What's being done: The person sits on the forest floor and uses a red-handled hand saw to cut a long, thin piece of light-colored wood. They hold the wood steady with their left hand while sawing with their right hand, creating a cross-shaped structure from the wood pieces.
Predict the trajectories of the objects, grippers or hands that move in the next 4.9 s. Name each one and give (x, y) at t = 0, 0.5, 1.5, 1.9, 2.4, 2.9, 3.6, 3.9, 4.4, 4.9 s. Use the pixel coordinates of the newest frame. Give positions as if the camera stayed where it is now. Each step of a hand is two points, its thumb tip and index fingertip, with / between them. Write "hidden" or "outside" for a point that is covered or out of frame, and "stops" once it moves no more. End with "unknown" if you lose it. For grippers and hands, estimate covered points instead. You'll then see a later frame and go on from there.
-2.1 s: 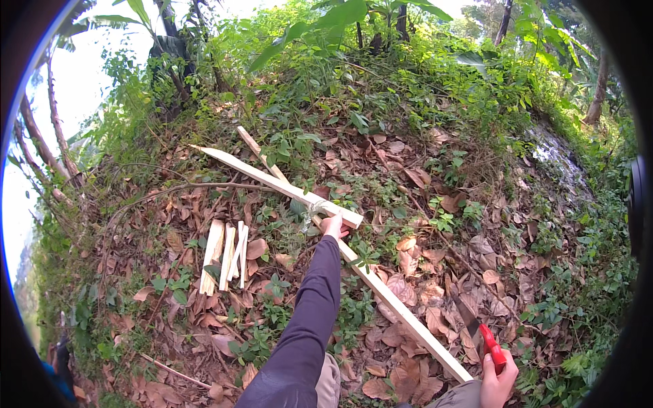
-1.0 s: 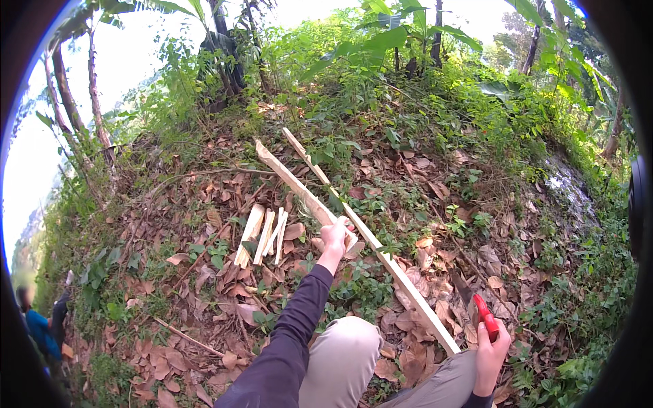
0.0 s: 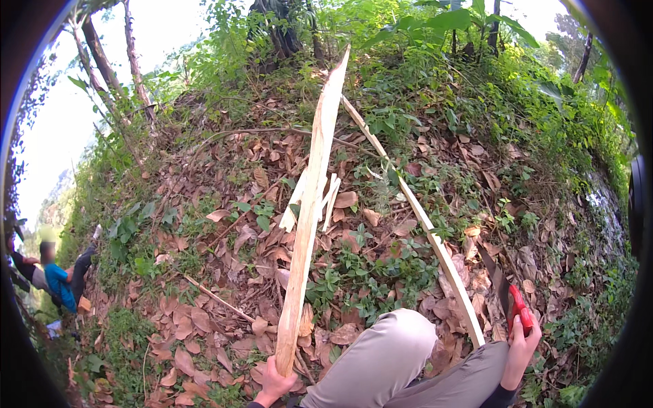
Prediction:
red-handled hand saw: (508, 292) (521, 282) (545, 262) (582, 290) (564, 274) (566, 299) (572, 297) (565, 290) (564, 292) (567, 297)
long tapered wood slat: (310, 209) (386, 229) (412, 244) (410, 243) (358, 253) (348, 268) (360, 268) stops
short wide wood plank: (295, 202) (295, 202) (295, 202) (295, 202) (295, 202) (295, 202) (301, 203) (286, 195) (384, 248) (388, 260)
left hand: (295, 371)/(279, 356) (266, 379)/(260, 360) (378, 270)/(379, 256) (383, 258)/(386, 244) (300, 270)/(305, 258) (322, 279)/(317, 262) (290, 229)/(279, 226) (267, 208)/(267, 208) (338, 255)/(342, 256) (354, 272)/(351, 255)
right hand: (518, 318)/(519, 315) (532, 321)/(531, 322) (540, 336)/(534, 341) (550, 364)/(542, 373) (546, 341)/(537, 355) (556, 345)/(546, 361) (556, 346)/(545, 362) (551, 340)/(540, 358) (553, 339)/(542, 355) (557, 344)/(546, 361)

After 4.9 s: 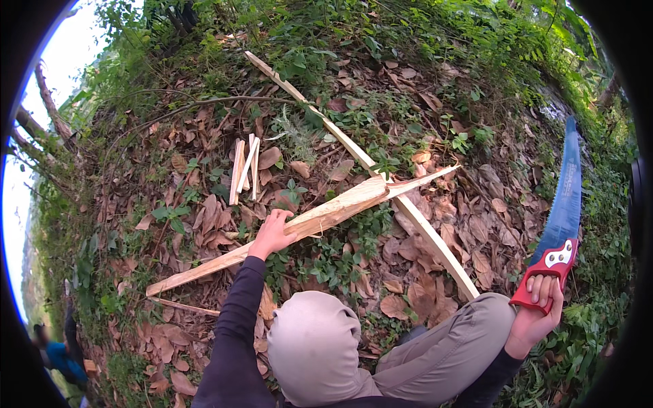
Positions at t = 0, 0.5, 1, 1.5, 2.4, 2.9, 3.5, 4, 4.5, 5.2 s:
red-handled hand saw: (561, 222) (566, 224) (564, 224) (563, 221) (562, 217) (553, 227) (429, 243) (420, 237) (418, 241) (414, 232)
short wide wood plank: (335, 209) (340, 204) (328, 193) (328, 212) (331, 210) (335, 207) (349, 211) (344, 212) (346, 212) (347, 217)
left hand: (300, 233)/(292, 215) (347, 211)/(338, 190) (317, 181)/(316, 179) (319, 219)/(329, 225) (339, 222)/(327, 199) (330, 224)/(330, 195) (341, 230)/(341, 200) (351, 224)/(336, 202) (354, 227)/(339, 202) (355, 229)/(342, 206)
right hand: (559, 279)/(550, 300) (561, 281)/(551, 303) (560, 283)/(552, 302) (559, 282)/(551, 302) (560, 284)/(551, 306) (546, 287)/(537, 300) (433, 282)/(433, 289) (426, 273)/(428, 280) (422, 276)/(424, 288) (434, 290)/(440, 296)

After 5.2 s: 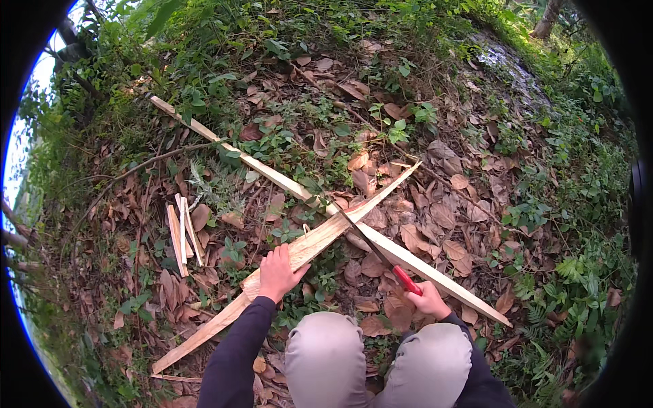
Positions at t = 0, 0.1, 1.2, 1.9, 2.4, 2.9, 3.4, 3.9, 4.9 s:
red-handled hand saw: (371, 246) (369, 241) (376, 255) (390, 272) (386, 274) (392, 277) (388, 266) (391, 274) (405, 267)
long tapered wood slat: (288, 262) (288, 262) (288, 262) (269, 255) (281, 267) (283, 269) (286, 266) (283, 269) (296, 262)
short wide wood plank: (297, 252) (298, 251) (274, 237) (214, 249) stops
left hand: (308, 265)/(287, 246) (307, 266)/(286, 247) (285, 253)/(257, 237) (304, 244)/(292, 224) (315, 257)/(304, 240) (316, 255)/(308, 240) (316, 254)/(309, 240) (315, 255)/(308, 241) (330, 250)/(320, 235)
right hand: (410, 299)/(419, 303) (405, 294)/(416, 298) (408, 302)/(417, 306) (417, 316)/(427, 319) (410, 315)/(419, 320) (411, 318)/(420, 323) (409, 310)/(418, 314) (403, 328)/(409, 317) (422, 310)/(426, 311)

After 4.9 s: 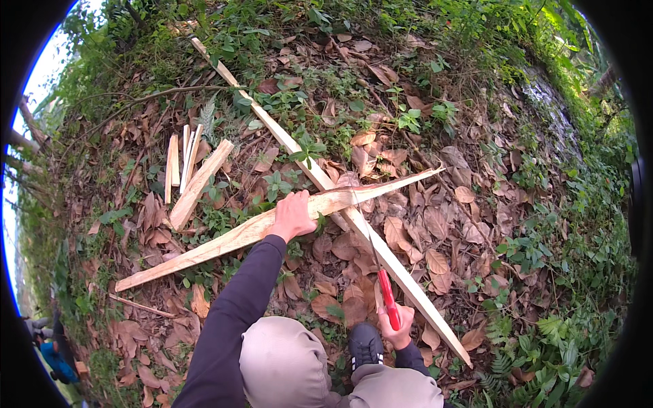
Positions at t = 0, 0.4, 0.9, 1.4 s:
red-handled hand saw: (377, 258) (373, 243) (371, 239) (372, 246)
right hand: (380, 310)/(384, 313) (381, 297)/(385, 300) stops

